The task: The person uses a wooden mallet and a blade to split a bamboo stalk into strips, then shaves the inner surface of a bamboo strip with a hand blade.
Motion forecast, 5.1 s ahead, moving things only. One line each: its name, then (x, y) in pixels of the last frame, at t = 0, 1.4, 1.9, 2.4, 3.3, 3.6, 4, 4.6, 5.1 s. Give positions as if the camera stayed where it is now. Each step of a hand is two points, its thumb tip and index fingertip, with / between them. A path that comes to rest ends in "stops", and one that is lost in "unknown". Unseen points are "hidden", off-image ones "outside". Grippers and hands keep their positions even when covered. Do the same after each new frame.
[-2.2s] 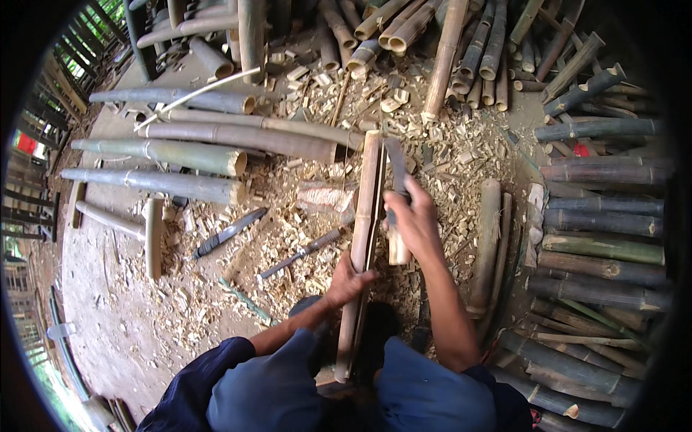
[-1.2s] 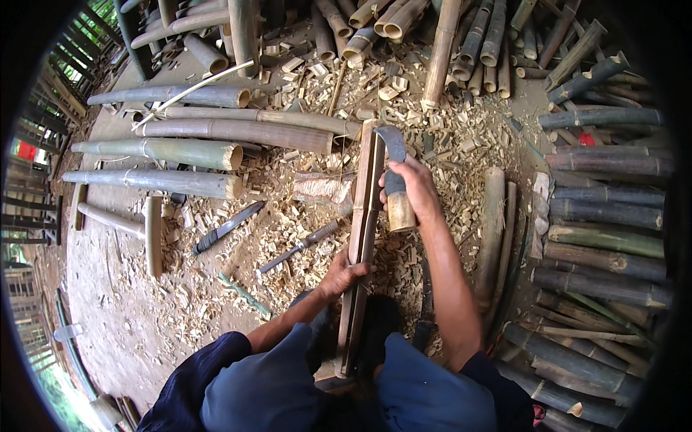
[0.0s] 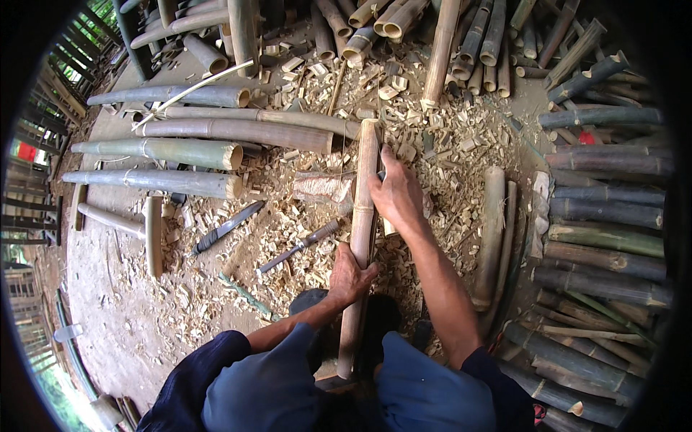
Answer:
slotted bamboo tube: (361, 240) (361, 205) (361, 198) stops
hooked blade with wooden handle: (384, 176) (416, 292) (388, 316) (384, 308) (386, 300) (385, 271) (396, 198) (412, 137) (388, 312)
left hand: (374, 265)/(350, 253) (350, 258)/(337, 232) (369, 286)/(352, 272) (367, 286)/(350, 275) (365, 288)/(353, 273) (364, 289)/(356, 272) (366, 290)/(356, 273) (366, 290)/(357, 269) (369, 285)/(350, 263)
right hand: (377, 182)/(391, 153) (413, 290)/(411, 279) (381, 320)/(379, 305) (375, 302)/(372, 293) (381, 298)/(377, 292) (383, 267)/(377, 257) (394, 187)/(389, 184) (406, 126)/(403, 127) (379, 317)/(388, 286)

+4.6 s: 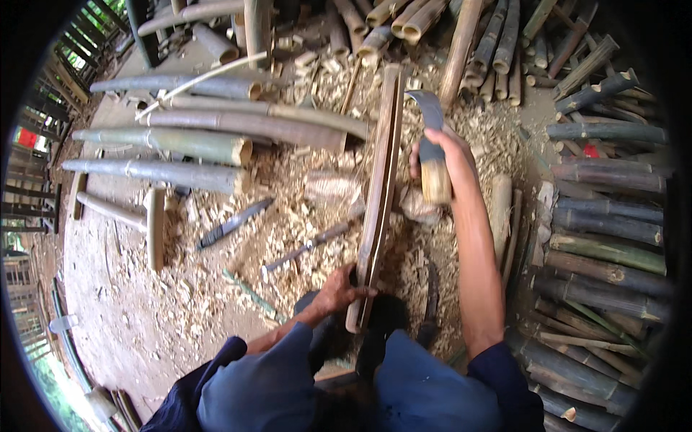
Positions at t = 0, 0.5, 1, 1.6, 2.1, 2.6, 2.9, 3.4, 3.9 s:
hooked blade with wooden handle: (432, 144) (396, 316) (393, 306) (394, 302) (394, 259) (398, 124) (409, 106) (396, 311) (389, 302)
right hand: (428, 132)/(424, 133) (386, 319)/(397, 289) (384, 308)/(393, 282) (381, 304)/(393, 279) (383, 257)/(399, 234) (394, 121)/(404, 108) (402, 102)/(414, 90) (384, 314)/(393, 290) (376, 304)/(381, 295)

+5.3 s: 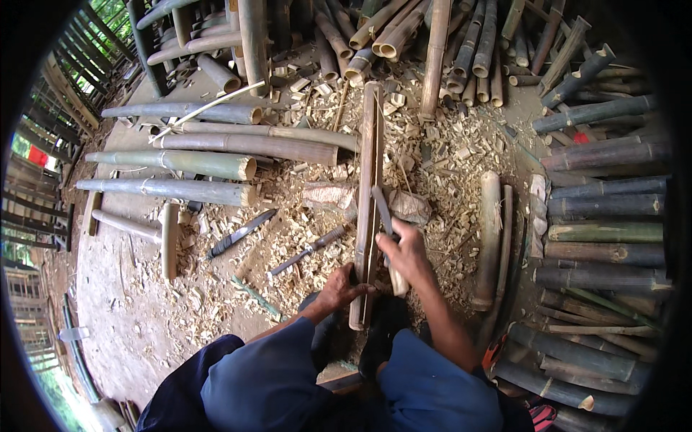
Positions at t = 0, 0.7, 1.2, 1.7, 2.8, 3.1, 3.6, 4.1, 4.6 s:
hooked blade with wooden handle: (390, 238) (398, 122) (399, 288) (397, 295) (413, 126) (404, 272) (397, 271) (412, 158) (446, 176)
left hand: (371, 290)/(361, 273) (377, 292)/(362, 273) (376, 290)/(362, 272) (373, 289)/(359, 273) (376, 295)/(358, 270) (377, 292)/(359, 271) (380, 290)/(353, 274) (379, 292)/(355, 276) (379, 297)/(376, 277)
right hand: (376, 233)/(387, 218) (388, 110)/(392, 101) (393, 289)/(392, 264) (393, 289)/(387, 273) (403, 112)/(401, 118) (396, 274)/(395, 251) (389, 267)/(389, 258) (403, 146)/(403, 145) (450, 167)/(467, 150)

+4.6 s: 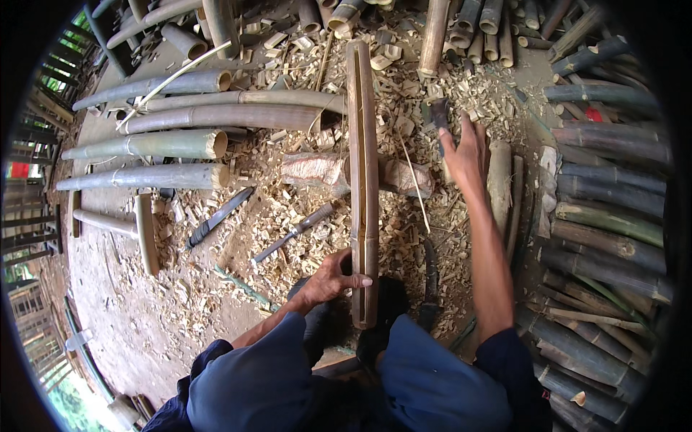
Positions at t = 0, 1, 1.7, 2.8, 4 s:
slotted bamboo tube: (364, 184) (360, 53) (226, 270) (311, 141) (346, 107)
hooked blade with wooden handle: (444, 140) (446, 145) (601, 351) (454, 307) (412, 278)
left hand: (371, 284)/(366, 258) (381, 237)/(381, 175) unknown
right hand: (449, 130)/(469, 111) (439, 141)/(468, 124) (647, 337)/(636, 259) (456, 270)/(408, 252) (404, 259)/(391, 256)

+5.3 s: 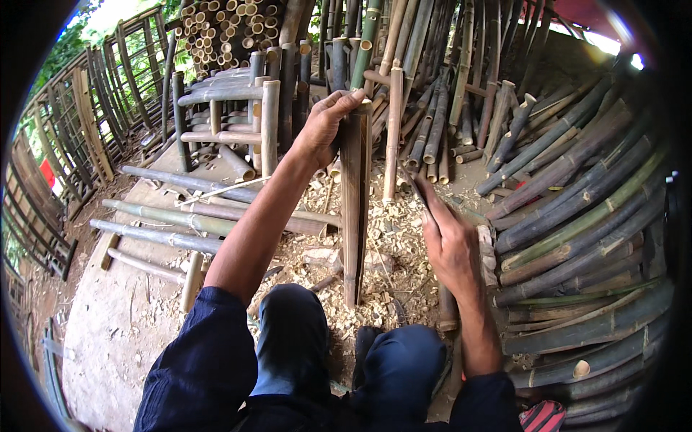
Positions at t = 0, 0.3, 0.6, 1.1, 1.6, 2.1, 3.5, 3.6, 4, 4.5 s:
slotted bamboo tube: (355, 205) (357, 209) (356, 207) (338, 202) (303, 215) (420, 224) (468, 264) stops
hooked blade with wooden handle: (430, 214) (415, 183) (407, 176) (374, 272) (412, 284) hidden (424, 282) (423, 289) (434, 296) (436, 300)
left hand: (358, 89)/(362, 101) (371, 95)/(371, 105) (369, 94)/(367, 102) (330, 80)/(332, 94) (292, 166)/(295, 163) (374, 185)/(364, 153) (351, 294)/(374, 280) (345, 284)/(356, 270) (209, 267)/(209, 272) (298, 224)/(295, 236)
right hand: (427, 219)/(422, 182) (426, 195)/(405, 147) (416, 187)/(396, 150) (380, 275)/(366, 251) (414, 284)/(419, 267) (411, 304)/(424, 290) (418, 289)/(430, 279) (418, 294)/(427, 289) (425, 303)/(434, 299) (422, 307)/(431, 300)

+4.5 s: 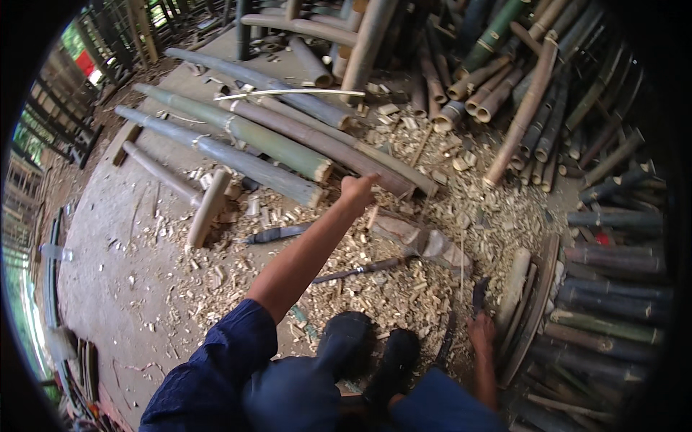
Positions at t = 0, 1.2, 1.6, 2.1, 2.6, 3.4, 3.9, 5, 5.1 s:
hooked blade with wooden handle: (478, 310) (485, 316) (485, 316) (485, 316) (485, 316) (485, 316) (486, 283) (489, 265) (489, 265)
whole purplish-brown bamboo tube: (324, 145) (448, 255) (457, 277) (444, 268) (421, 254) stops
long metal chisel: (357, 270) (357, 270) (357, 270) (357, 270) (355, 274) (336, 241) (404, 188) (483, 211) (481, 213)
pale wooden club mallet: (510, 299) (510, 299) (510, 299) (510, 299) (510, 299) (510, 299) (510, 299) (553, 304) (549, 299)
left hand: (369, 169)/(357, 180) (416, 319)/(416, 286) (426, 254)/(425, 220) (368, 172)/(354, 135) (359, 273)/(360, 262) (340, 244)/(338, 231) (386, 155)/(392, 159) (497, 226)/(481, 231) (497, 227)/(482, 234)
right hand: (465, 317)/(476, 312) (421, 288)/(430, 262) (422, 297)/(438, 285) (418, 287)/(442, 271) (389, 275)/(417, 265) (418, 291)/(431, 284) (473, 293)/(481, 289) (538, 321)/(529, 306) (537, 317)/(534, 302)

